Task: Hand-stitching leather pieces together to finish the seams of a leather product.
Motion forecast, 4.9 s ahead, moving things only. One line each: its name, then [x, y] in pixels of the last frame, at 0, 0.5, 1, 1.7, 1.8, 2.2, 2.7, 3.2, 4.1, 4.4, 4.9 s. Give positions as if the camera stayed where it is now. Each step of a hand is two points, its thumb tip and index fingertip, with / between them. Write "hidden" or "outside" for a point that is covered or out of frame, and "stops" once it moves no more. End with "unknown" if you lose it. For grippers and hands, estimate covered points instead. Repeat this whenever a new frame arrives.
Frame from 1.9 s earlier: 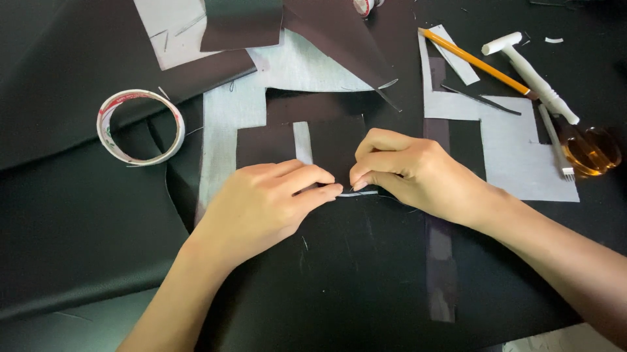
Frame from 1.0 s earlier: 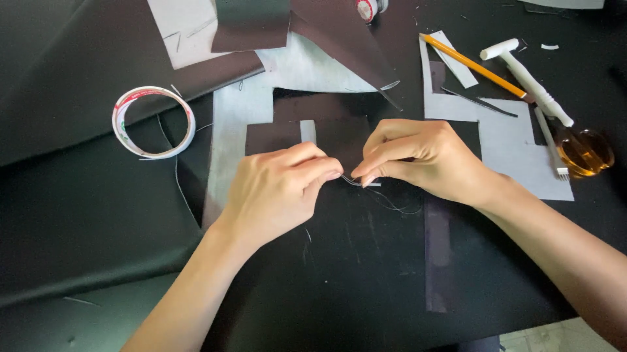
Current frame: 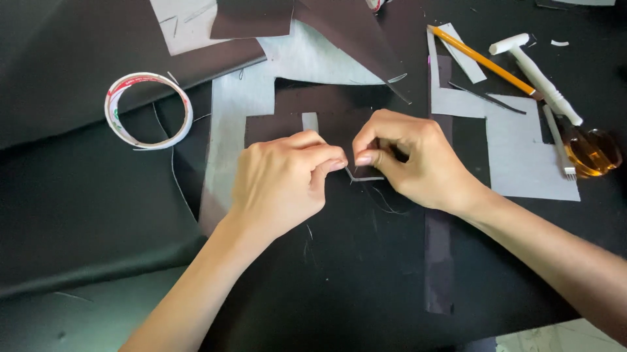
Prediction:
dark leather wallet piece with pale stripe: [313, 147] [320, 140] [319, 139] [318, 142] [319, 142] [318, 143] [318, 143] [318, 134] [313, 132] [312, 132] [308, 128]
sewing needle with thread: [355, 174] [357, 175] [355, 173] [354, 186] [353, 187] [352, 185] [347, 217] [347, 205] [347, 187] [348, 163] [353, 153]
left hand: [327, 153]/[336, 170] [338, 165]/[344, 165] [342, 165]/[344, 166] [345, 159]/[340, 169] [344, 160]/[340, 168] [342, 160]/[343, 163] [338, 156]/[337, 159] [334, 147]/[335, 153] [339, 149]/[338, 154] [341, 157]/[341, 151] [327, 147]/[329, 141]
right hand: [356, 154]/[358, 166] [358, 156]/[361, 163] [360, 152]/[361, 154] [354, 166]/[357, 170] [357, 166]/[356, 165] [362, 178]/[351, 167] [364, 217]/[345, 209] [328, 292]/[330, 293] [347, 184]/[346, 187] [355, 167]/[352, 164] [363, 166]/[359, 170]

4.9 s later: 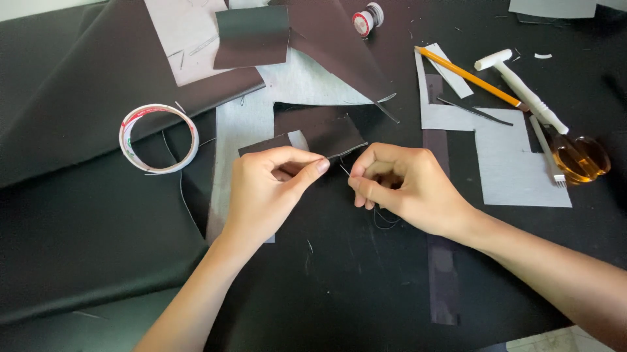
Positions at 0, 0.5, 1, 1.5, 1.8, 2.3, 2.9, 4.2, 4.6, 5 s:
dark leather wallet piece with pale stripe: [304, 150] [303, 150] [305, 151] [303, 152] [302, 158] [303, 163] [303, 164] [304, 165] [303, 156] [304, 156]
left hand: [322, 166]/[324, 160] [326, 167]/[328, 160] [330, 170]/[331, 159] [327, 170]/[337, 168] [332, 181]/[340, 177] [332, 193]/[339, 193] [334, 192]/[340, 195] [339, 190]/[347, 188] [328, 179]/[341, 171] [326, 178]/[341, 169]
right hand: [356, 183]/[352, 187] [357, 180]/[351, 185] [357, 178]/[350, 180] [354, 176]/[348, 179] [351, 178]/[348, 175] [350, 181]/[348, 178] [352, 184]/[351, 179] [356, 181]/[352, 175] [355, 173]/[349, 166] [347, 175]/[343, 168]

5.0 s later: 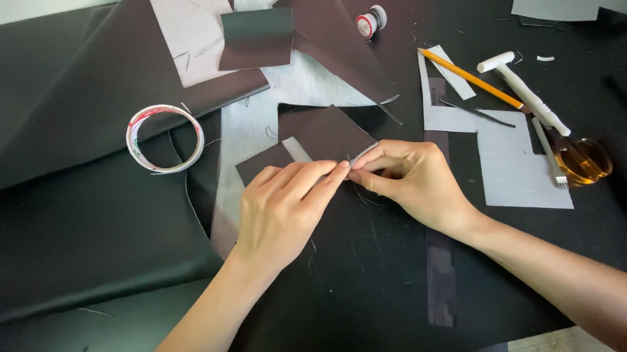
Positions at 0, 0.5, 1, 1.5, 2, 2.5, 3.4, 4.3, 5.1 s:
dark leather wallet piece with pale stripe: [307, 158] [303, 162] [305, 160] [305, 162] [305, 162] [307, 161] [312, 160] [321, 160] [317, 153]
sewing needle with thread: [350, 162] [349, 168] [351, 165] [354, 167] [350, 169] [348, 173] [567, 14] outside [358, 170]
left hand: [329, 181]/[344, 172] [327, 182]/[342, 182] [327, 180]/[343, 178] [331, 170]/[341, 177] [338, 173]/[335, 184] [334, 179]/[339, 185] [306, 179]/[341, 186] [340, 196]/[352, 191] [335, 182]/[345, 172]
right hand: [350, 177]/[346, 170] [358, 181]/[354, 172] [358, 179]/[359, 172] [356, 164]/[354, 155] [353, 173]/[351, 165] [352, 178]/[351, 173] [535, 13]/[533, 31] [553, 11]/[541, 22] [368, 166]/[363, 167]

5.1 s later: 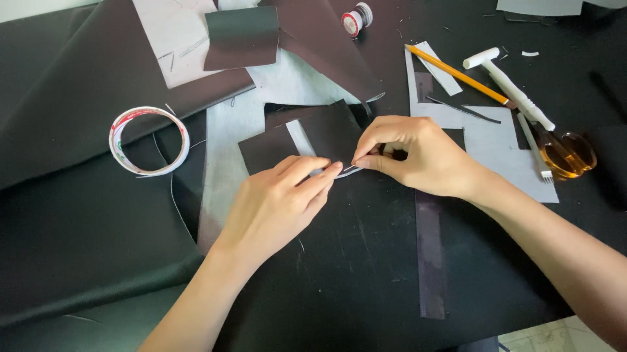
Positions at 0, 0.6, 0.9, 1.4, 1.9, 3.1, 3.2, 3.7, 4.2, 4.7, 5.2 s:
sewing needle with thread: [349, 167] [350, 152] [348, 163] [347, 167] [348, 168] [339, 177] [341, 174] [340, 183] [329, 174] [325, 173] [332, 171]
left hand: [326, 180]/[336, 169] [319, 171]/[319, 175] [320, 172]/[325, 173] [317, 181]/[327, 174] [316, 180]/[327, 173] [323, 168]/[329, 172] [324, 168]/[330, 172] [331, 174]/[334, 176] [323, 162]/[325, 162] [323, 162]/[326, 158] [331, 163]/[331, 164]
right hand: [359, 163]/[353, 164] [360, 148]/[353, 151] [360, 153]/[352, 155] [359, 159]/[353, 162] [358, 157]/[353, 162] [346, 170]/[345, 170] [349, 166]/[351, 162] [336, 167]/[342, 170] [359, 142]/[341, 151] [330, 162]/[323, 162] [336, 154]/[334, 168]

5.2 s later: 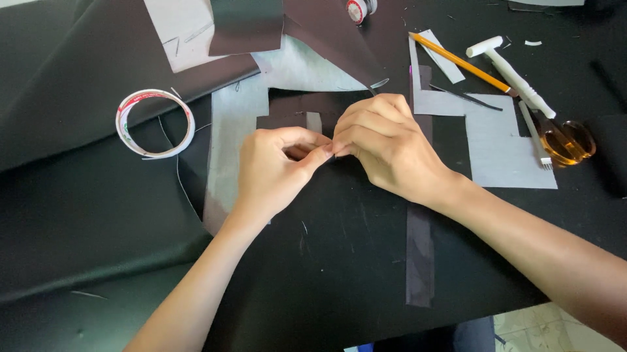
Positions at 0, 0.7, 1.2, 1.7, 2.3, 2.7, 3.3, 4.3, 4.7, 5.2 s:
dark leather wallet piece with pale stripe: [315, 137] [314, 136] [315, 137] [315, 130] [306, 128] [305, 128] [310, 129] [302, 131] [303, 140] [302, 145]
sewing needle with thread: [334, 154] [406, 140] [475, 128] [504, 0] [399, 95] [338, 149] [340, 145] [340, 145] [342, 152] hidden
left hand: [333, 148]/[333, 149] [327, 143]/[329, 141] [329, 146]/[330, 141] [333, 161]/[336, 150] [321, 144]/[325, 138] [320, 144]/[324, 131] [323, 150]/[329, 137] [320, 148]/[331, 147] [320, 165]/[332, 162] [330, 167]/[338, 166]
right hand: [339, 137]/[336, 150] [434, 117]/[450, 122] [479, 144]/[489, 149] [487, 43]/[502, 23] [359, 141]/[361, 149] [341, 159]/[336, 155] [343, 156]/[340, 150] [344, 155]/[339, 151] [349, 156]/[342, 153] [344, 160]/[344, 157]

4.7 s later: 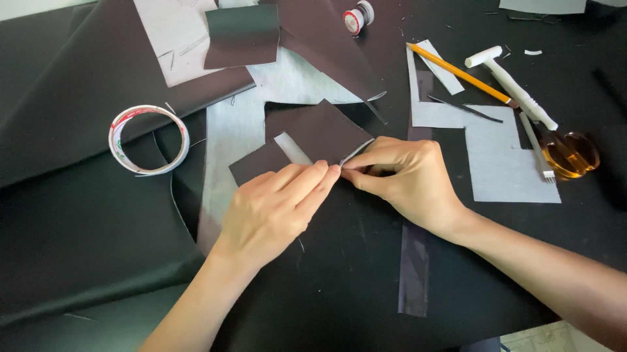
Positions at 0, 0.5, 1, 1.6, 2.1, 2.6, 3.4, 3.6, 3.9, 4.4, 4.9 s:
left hand: [319, 182]/[331, 178] [329, 184]/[338, 183] [324, 183]/[337, 178] [326, 193]/[338, 188] [328, 175]/[335, 183] [324, 178]/[341, 184] [327, 178]/[332, 186] [327, 175]/[330, 183] [317, 171]/[328, 175] [322, 175]/[326, 163] [323, 174]/[325, 159]
right hand: [349, 171]/[341, 169] [343, 176]/[343, 173] [341, 177]/[347, 176] [341, 180]/[347, 178] [349, 179]/[346, 176] [352, 179]/[349, 176] [351, 177]/[347, 177] [351, 175]/[349, 178] [351, 175]/[349, 182] [358, 182]/[355, 181] [368, 185]/[364, 188]

